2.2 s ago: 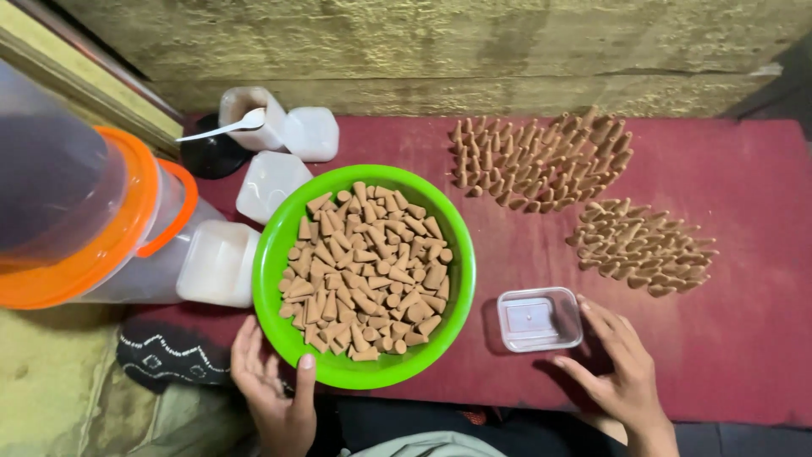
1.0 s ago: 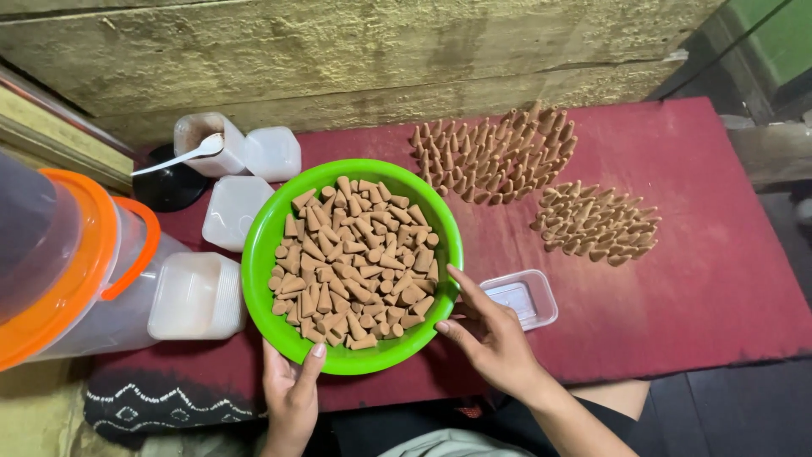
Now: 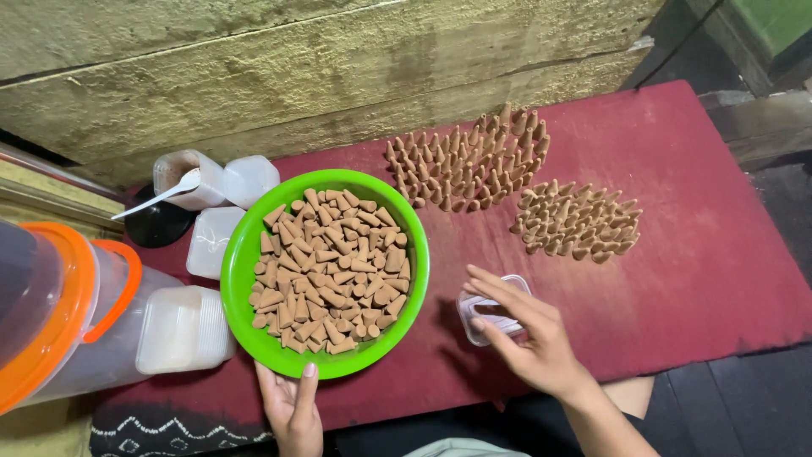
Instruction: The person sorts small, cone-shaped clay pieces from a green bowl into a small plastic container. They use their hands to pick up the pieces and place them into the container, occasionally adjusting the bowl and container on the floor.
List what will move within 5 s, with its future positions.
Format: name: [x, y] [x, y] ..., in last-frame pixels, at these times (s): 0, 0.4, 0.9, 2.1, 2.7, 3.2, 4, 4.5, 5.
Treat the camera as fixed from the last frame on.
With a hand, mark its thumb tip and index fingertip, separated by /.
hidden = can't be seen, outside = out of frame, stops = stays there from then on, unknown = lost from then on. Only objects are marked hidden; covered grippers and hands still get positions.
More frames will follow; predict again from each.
small clear plastic container: [496, 308] [496, 308] [485, 310] [485, 313] [486, 307] [484, 307] [482, 308] [479, 305] [485, 308]
brown clay cone: hidden hidden hidden hidden hidden hidden [511, 201] [497, 289] [501, 287]
left hand: [312, 366]/[261, 327] [341, 377]/[282, 333] [408, 391]/[363, 357] [450, 345]/[446, 295] [460, 344]/[458, 300] [466, 343]/[453, 307] stops
right hand: [476, 323]/[471, 283] [517, 354]/[522, 308] [511, 337]/[515, 328] [516, 340]/[519, 318] [520, 331]/[523, 318] [542, 270]/[542, 258] [517, 210]/[518, 202] [508, 293]/[502, 285] [506, 280]/[502, 266]

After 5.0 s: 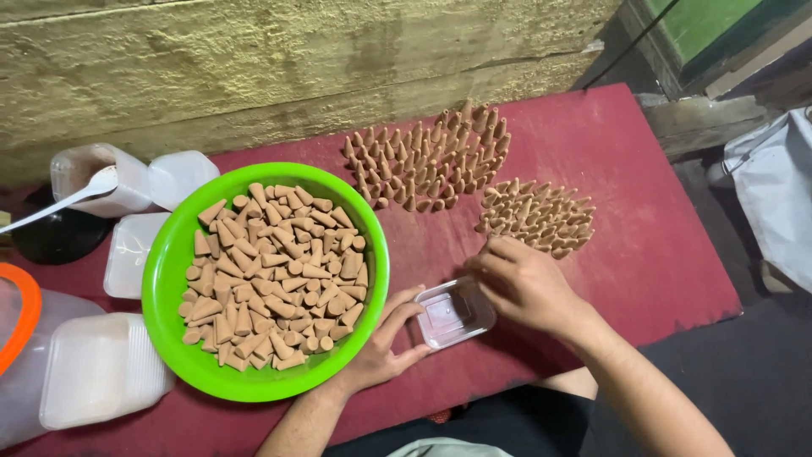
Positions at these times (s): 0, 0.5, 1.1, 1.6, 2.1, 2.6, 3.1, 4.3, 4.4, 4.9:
brown clay cone: [450, 201] [452, 202] [472, 257] [452, 293] [447, 295] stops
brown clay cone: hidden hidden hidden hidden hidden hidden [437, 187] [437, 297] [435, 299] [454, 307]
left hand: [433, 346]/[422, 313] [437, 349]/[422, 314] [435, 346]/[422, 312] [433, 344]/[422, 311] [434, 345]/[426, 309] [439, 350]/[427, 309] [441, 352]/[423, 308] [436, 346]/[423, 291] [437, 347]/[425, 293] [452, 332]/[441, 287]
right hand: [475, 282]/[470, 268] [456, 203]/[458, 194] [483, 259]/[484, 250] [463, 299]/[454, 292] [480, 299]/[479, 290] [480, 278]/[476, 265] [453, 189]/[444, 180] [458, 296]/[455, 300] [468, 296]/[457, 291] [488, 336]/[481, 295]

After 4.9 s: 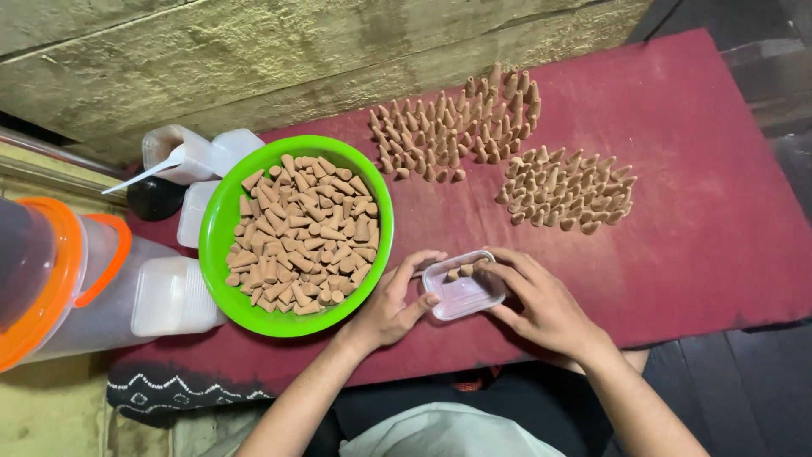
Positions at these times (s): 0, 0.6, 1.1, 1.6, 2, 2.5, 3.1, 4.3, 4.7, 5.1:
small clear plastic container: [463, 286] [515, 293] [519, 293] [520, 290] [519, 290] [518, 290] [512, 295] [502, 296] [498, 294] [494, 295]
brown clay cone: [402, 173] [414, 177] [426, 183] [476, 271] [483, 281] [483, 280] [467, 284] stops
left hand: [444, 296]/[442, 254] [431, 176]/[424, 156] [441, 180]/[441, 179] [483, 276]/[489, 270] [491, 280]/[487, 279] [488, 281]/[487, 276] [469, 249]/[470, 241] [365, 265]/[363, 247] [389, 267]/[383, 236] [384, 273]/[377, 243]
right hand: [486, 305]/[479, 263] [541, 320]/[543, 283] [547, 316]/[544, 282] [547, 313]/[545, 279] [544, 312]/[543, 278] [543, 310]/[540, 276] [544, 317]/[542, 293] [539, 315]/[540, 288] [537, 308]/[535, 286] [532, 313]/[530, 281]

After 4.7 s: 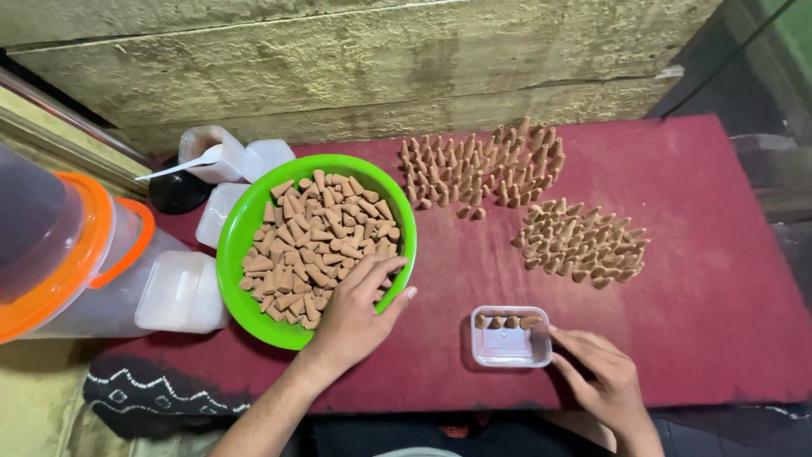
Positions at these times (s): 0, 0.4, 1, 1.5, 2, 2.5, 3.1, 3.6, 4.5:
brown clay cone: [478, 213] [478, 213] [478, 213] [478, 213] [480, 214] [492, 221] [532, 335] stops
brown clay cone: [463, 212] [463, 212] [463, 212] [463, 212] [472, 220] [483, 230] hidden hidden [521, 336]
left hand: [413, 295]/[409, 262] [406, 300]/[404, 269] [382, 293]/[392, 289] [454, 331]/[461, 292] [478, 221]/[482, 204] [488, 224]/[496, 218] [526, 339]/[533, 334] [520, 339]/[526, 335] [540, 335]/[547, 320]

